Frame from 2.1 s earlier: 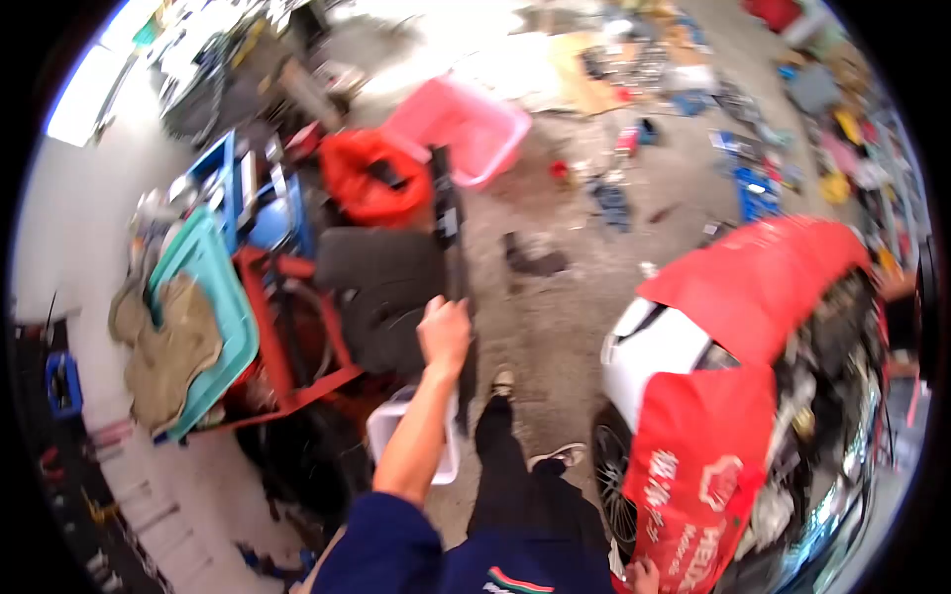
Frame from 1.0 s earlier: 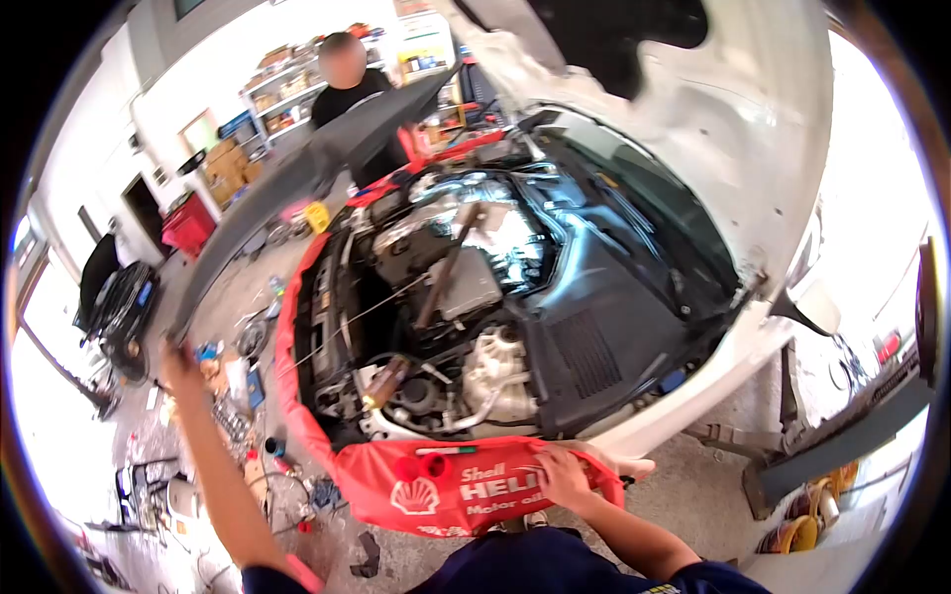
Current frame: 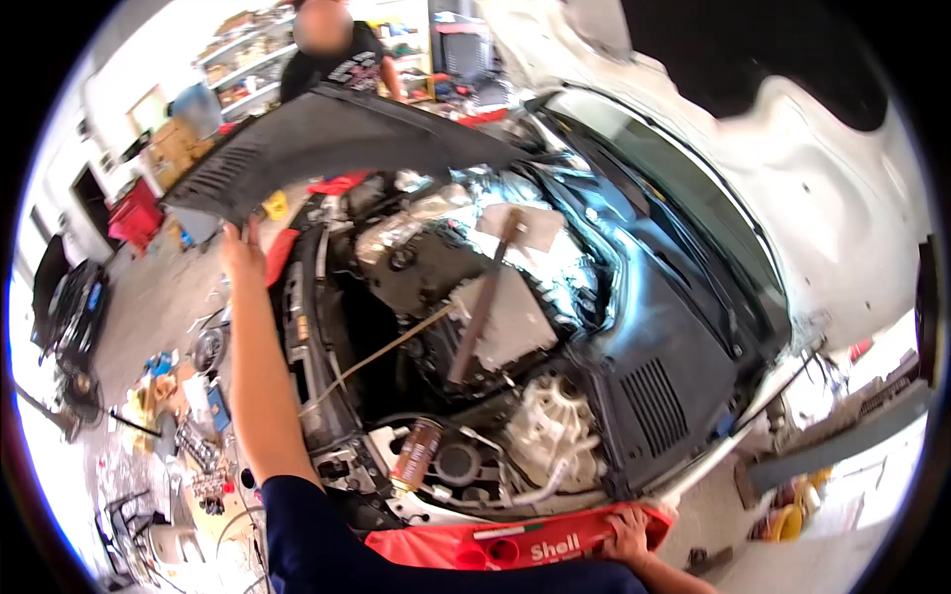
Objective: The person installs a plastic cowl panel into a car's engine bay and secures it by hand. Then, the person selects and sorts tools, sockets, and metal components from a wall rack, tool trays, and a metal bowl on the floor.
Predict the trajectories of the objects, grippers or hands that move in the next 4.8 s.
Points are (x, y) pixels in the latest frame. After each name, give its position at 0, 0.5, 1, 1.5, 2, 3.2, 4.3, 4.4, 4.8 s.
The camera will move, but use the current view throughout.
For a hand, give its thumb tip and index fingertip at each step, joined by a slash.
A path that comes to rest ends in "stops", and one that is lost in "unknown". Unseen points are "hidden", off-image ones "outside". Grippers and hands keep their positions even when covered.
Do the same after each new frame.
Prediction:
black vented cowl panel (first): (327, 137) (532, 147) stops
black vented cowl panel (second): (661, 356) (661, 356) (655, 372) (652, 373) (660, 366) stops
left hand: (220, 221)/(229, 213) (628, 433)/(628, 407) (664, 328)/(641, 310) (655, 327)/(633, 313) (657, 327)/(634, 312) (682, 370)/(653, 347) (703, 443)/(707, 401) (704, 443)/(705, 404) (682, 425)/(666, 404)
right hand: (607, 535)/(608, 520) (660, 502)/(659, 483) (641, 298)/(638, 272) (635, 293)/(631, 277) (694, 320)/(691, 314) (731, 397)/(725, 379) (728, 408)/(727, 386) stops

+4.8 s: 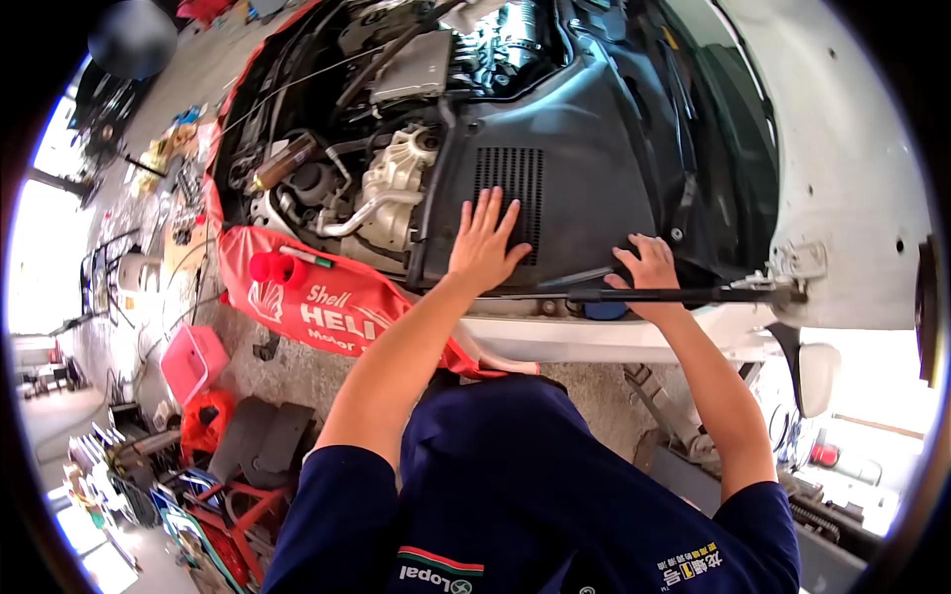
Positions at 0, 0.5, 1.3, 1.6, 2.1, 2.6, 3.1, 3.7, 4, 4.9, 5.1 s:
black vented cowl panel (second): (553, 178) (542, 158) (559, 155) (567, 147) (579, 117) (585, 117) (575, 119) (575, 146) (565, 159) stops
left hand: (527, 246)/(515, 200) (530, 237)/(511, 193) (572, 121)/(552, 94) (569, 122)/(551, 93) (598, 72)/(604, 70) (590, 87)/(592, 61) (592, 91)/(587, 69) (587, 100)/(574, 74) (582, 100)/(568, 75) (574, 92)/(570, 75) (576, 90)/(572, 74)
right hand: (610, 277)/(620, 246) (576, 178)/(590, 145) (574, 141)/(588, 111) (577, 140)/(591, 111) (615, 135)/(629, 122) (608, 145)/(623, 129) (602, 149)/(615, 135) (651, 248)/(658, 222) (663, 176)/(661, 179) (593, 193)/(602, 154) (596, 196)/(604, 157)

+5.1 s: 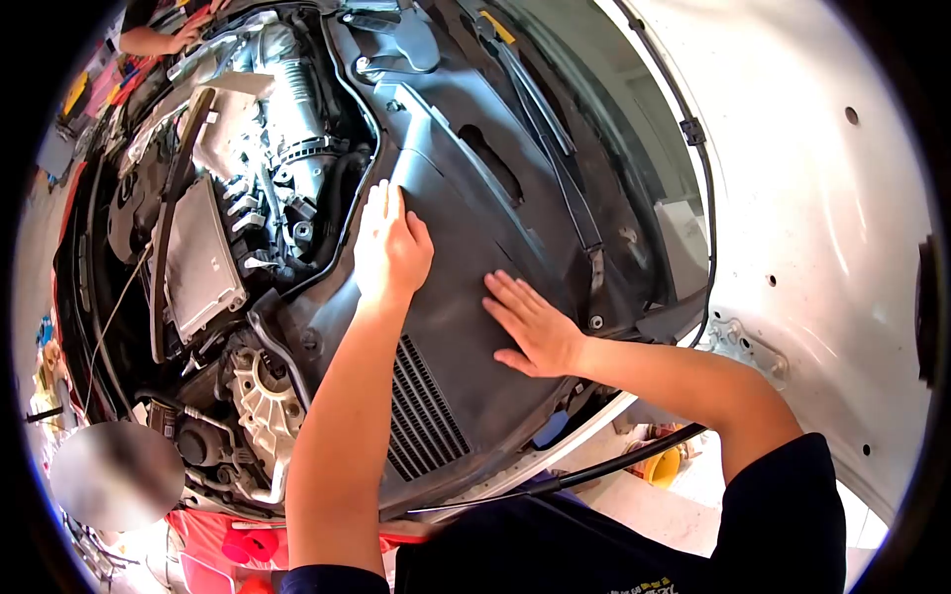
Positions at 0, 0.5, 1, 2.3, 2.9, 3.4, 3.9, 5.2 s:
black vented cowl panel (second): (450, 327) (445, 310) (445, 310) (436, 303) (430, 322) (430, 327) (411, 340) (412, 361)
left hand: (409, 207)/(393, 178) (407, 211)/(393, 180) (407, 215)/(391, 183) (417, 219)/(392, 182) (422, 233)/(389, 190) (437, 236)/(392, 195) (384, 407)/(340, 384) (415, 392)/(348, 371)
right hand: (499, 355)/(488, 300) (403, 141)/(419, 174) (396, 140)/(405, 165) (387, 154)/(399, 127) (389, 170)/(403, 129) (389, 168)/(399, 128) (377, 167)/(379, 152) (303, 341)/(321, 325)

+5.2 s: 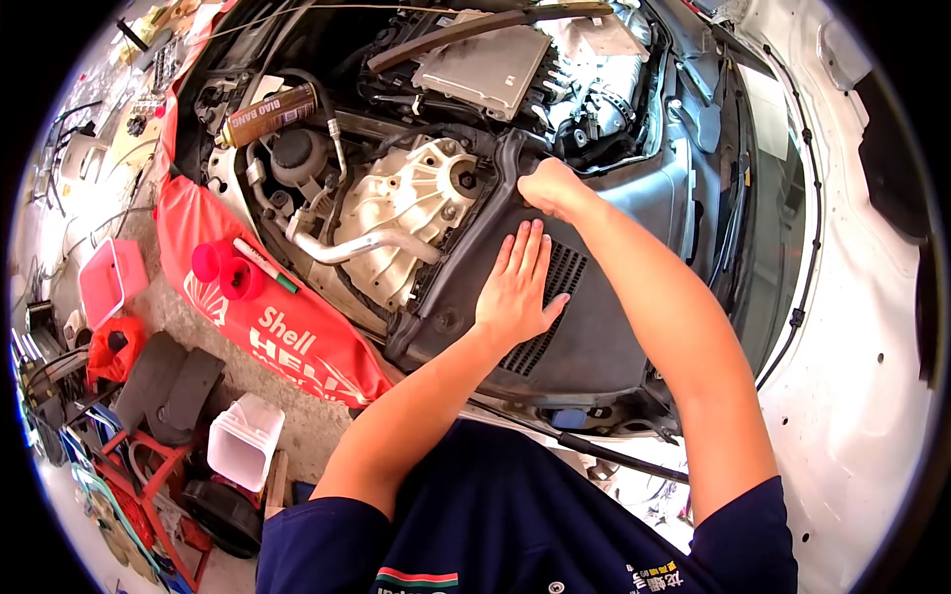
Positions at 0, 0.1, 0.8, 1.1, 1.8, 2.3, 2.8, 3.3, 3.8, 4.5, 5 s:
black vented cowl panel (second): (587, 275) (588, 273) (588, 280) (581, 280) (568, 280) (568, 279) (569, 277) (575, 274) (569, 292) stops
left hand: (564, 295)/(542, 236) (564, 295)/(543, 236) (565, 295)/(542, 235) (563, 294)/(541, 237) (595, 284)/(589, 241) (595, 282)/(590, 237) (596, 283)/(587, 240) (549, 332)/(550, 282) (523, 353)/(524, 310) (444, 329)/(404, 285) (444, 332)/(405, 287)
right hand: (530, 186)/(539, 194) (534, 192)/(545, 190) (539, 204)/(540, 199) (539, 208)/(536, 200) (527, 194)/(536, 189) (528, 191)/(538, 206) (542, 202)/(534, 192) (568, 240)/(596, 209) (567, 251)/(603, 220) (466, 332)/(461, 327) (460, 335)/(459, 324)

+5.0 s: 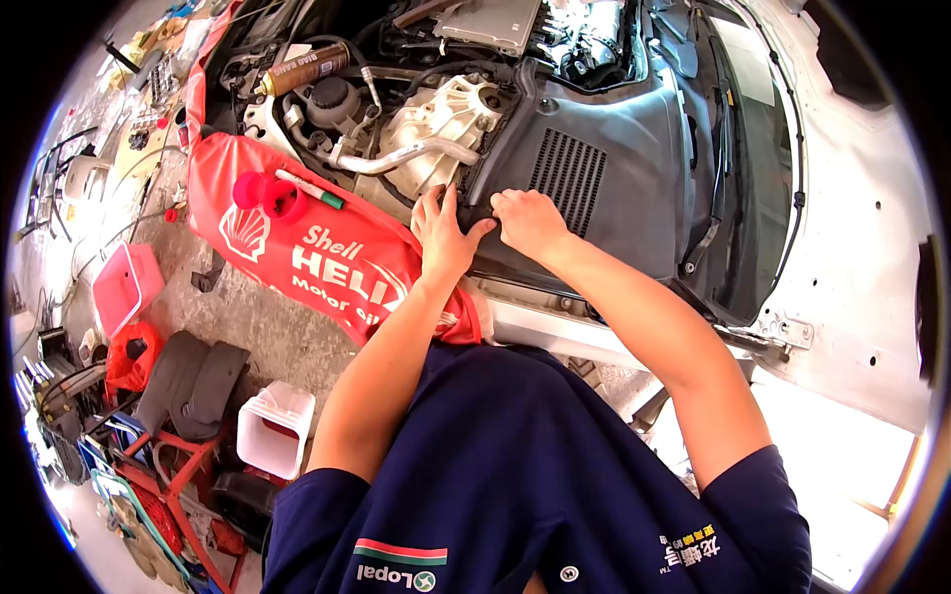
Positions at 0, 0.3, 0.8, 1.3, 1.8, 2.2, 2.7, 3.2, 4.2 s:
left hand: (490, 223)/(450, 185) (484, 225)/(450, 184) (487, 224)/(450, 185) (502, 222)/(491, 182) (622, 147)/(602, 111) (622, 159)/(598, 127) (616, 143)/(596, 100) (616, 154)/(594, 125) (610, 150)/(602, 101)
right hand: (506, 225)/(504, 214) (496, 223)/(503, 215) (499, 201)/(494, 209) (571, 158)/(573, 148) (555, 98)/(554, 91) (561, 111)/(557, 107) (546, 107)/(554, 108) (549, 99)/(559, 112) (574, 110)/(588, 77)

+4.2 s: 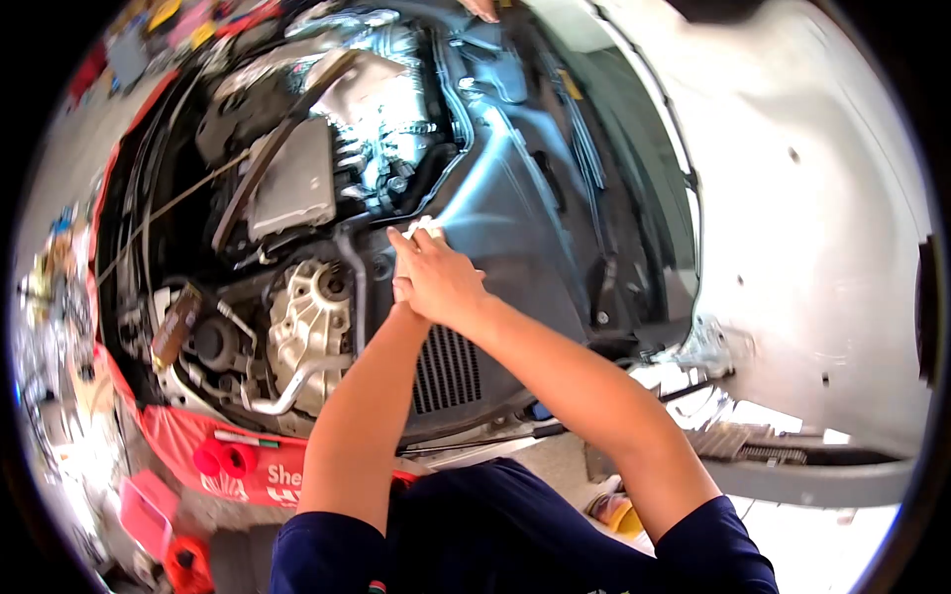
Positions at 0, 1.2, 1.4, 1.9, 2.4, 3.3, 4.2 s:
black vented cowl panel (second): (478, 304) (507, 305) (502, 299) (509, 284) (521, 288) (503, 327) (510, 345)
left hand: (465, 264)/(432, 215) (526, 331)/(504, 296) (528, 309)/(512, 275) (517, 310)/(506, 272) (522, 307)/(511, 273) (529, 410)/(554, 354) (513, 412)/(553, 366)
right hand: (401, 276)/(395, 230) (574, 377)/(575, 357) (554, 350)/(574, 357) (554, 341)/(576, 348) (551, 336)/(568, 349) (560, 378)/(590, 351) (563, 373)/(594, 354)

